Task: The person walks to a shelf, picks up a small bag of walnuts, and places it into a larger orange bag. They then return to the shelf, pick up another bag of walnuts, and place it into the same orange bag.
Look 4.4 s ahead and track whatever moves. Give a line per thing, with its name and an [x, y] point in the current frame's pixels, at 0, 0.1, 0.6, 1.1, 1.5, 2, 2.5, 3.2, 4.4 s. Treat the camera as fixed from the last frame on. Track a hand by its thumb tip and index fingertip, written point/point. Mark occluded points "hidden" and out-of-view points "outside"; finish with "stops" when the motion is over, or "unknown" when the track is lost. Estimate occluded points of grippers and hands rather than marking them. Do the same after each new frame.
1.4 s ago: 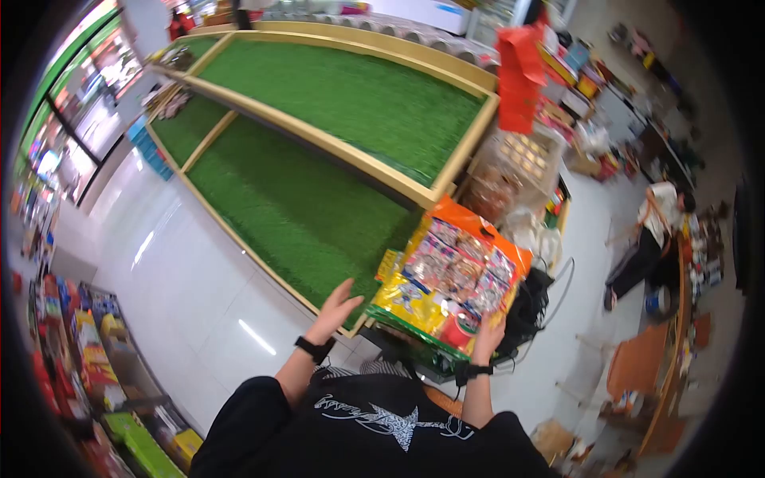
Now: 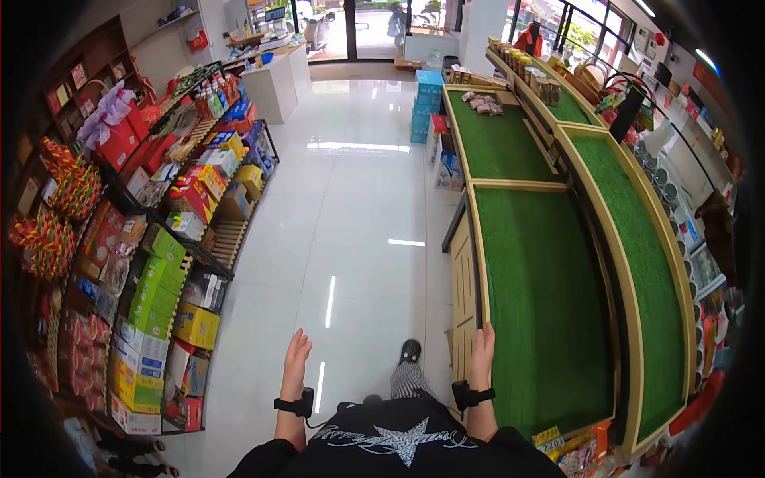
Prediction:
right hand: [479, 333]/[487, 324] [491, 313]/[493, 306] [528, 253]/[520, 250] [535, 243]/[524, 245] [497, 177]/[490, 179] [465, 151]/[459, 155] [466, 118]/[467, 121] [471, 125]/[474, 127] [433, 87]/[436, 88]

